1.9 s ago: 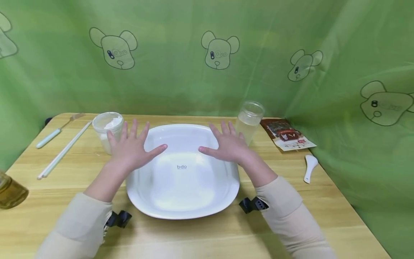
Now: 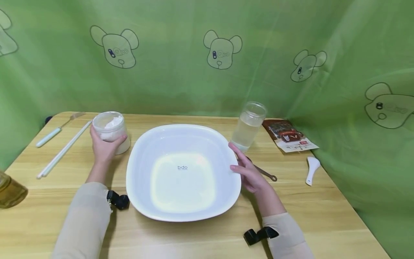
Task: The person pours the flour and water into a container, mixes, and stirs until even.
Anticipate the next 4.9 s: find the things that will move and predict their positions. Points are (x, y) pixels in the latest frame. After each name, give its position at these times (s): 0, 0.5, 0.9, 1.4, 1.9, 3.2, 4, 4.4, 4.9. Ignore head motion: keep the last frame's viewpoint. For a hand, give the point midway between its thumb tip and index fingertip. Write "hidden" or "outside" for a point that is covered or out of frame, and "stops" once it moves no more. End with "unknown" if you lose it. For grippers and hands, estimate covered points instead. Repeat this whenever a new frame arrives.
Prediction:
clear plastic jar of flour: (112, 133) (112, 135) (109, 128) (116, 119) (131, 118) (158, 127) (161, 131) (162, 133) (163, 135)
left hand: (122, 129) (121, 130) (120, 123) (127, 115) (142, 114) (166, 128) (170, 131) stops

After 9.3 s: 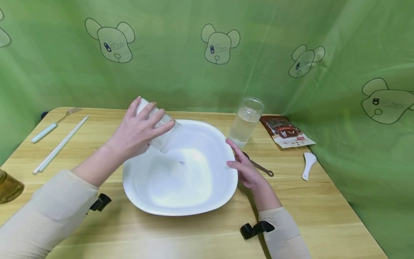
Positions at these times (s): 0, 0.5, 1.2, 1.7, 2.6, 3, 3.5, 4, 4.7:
clear plastic jar of flour: (159, 127) (158, 129) (153, 120) (126, 116) (107, 124) (108, 131) stops
left hand: (173, 128) (172, 130) (162, 123) (138, 112) (119, 119) (119, 127) (121, 131) (121, 131) (107, 129)
right hand: (237, 150) (237, 150) (237, 150) (237, 150) (237, 150) (237, 150) (237, 150) (237, 150) (251, 139)

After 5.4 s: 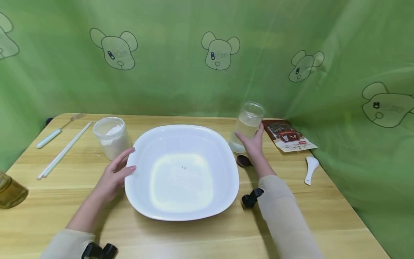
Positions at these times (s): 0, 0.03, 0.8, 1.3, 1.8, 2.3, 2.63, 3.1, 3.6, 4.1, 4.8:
tall glass jar of water: (247, 127) (247, 127) (248, 128) (254, 127) (257, 140) (252, 153) (248, 157) (246, 159) (246, 159) (246, 160) (243, 160)
right hand: (259, 126) (258, 126) (257, 125) (262, 124) (265, 136) (260, 148) (255, 153) (253, 154) (252, 155) (252, 156) (248, 156)

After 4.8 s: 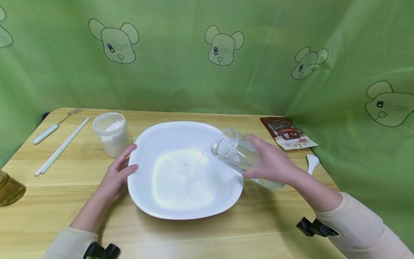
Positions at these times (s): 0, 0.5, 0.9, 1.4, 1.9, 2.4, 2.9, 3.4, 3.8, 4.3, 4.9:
tall glass jar of water: (248, 159) (246, 159) (244, 158) (241, 156) (237, 153) (233, 152) (235, 152) (236, 151) (237, 152) (238, 152) (242, 154)
right hand: (253, 155) (251, 154) (250, 154) (246, 153) (242, 150) (239, 148) (239, 147) (241, 147) (242, 147) (243, 148) (247, 150)

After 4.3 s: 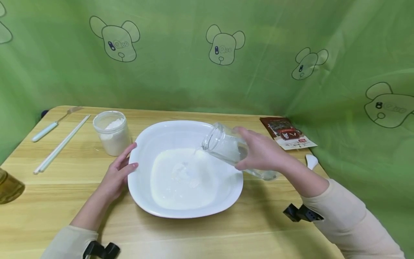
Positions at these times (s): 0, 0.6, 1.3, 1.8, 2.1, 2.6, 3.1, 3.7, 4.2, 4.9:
tall glass jar of water: (239, 152) (243, 153) (246, 151) (257, 136) (265, 125) (258, 120) (248, 123) stops
right hand: (244, 147) (247, 149) (250, 147) (261, 132) (270, 122) (266, 116) (258, 119) (258, 122) (262, 128) (283, 157)

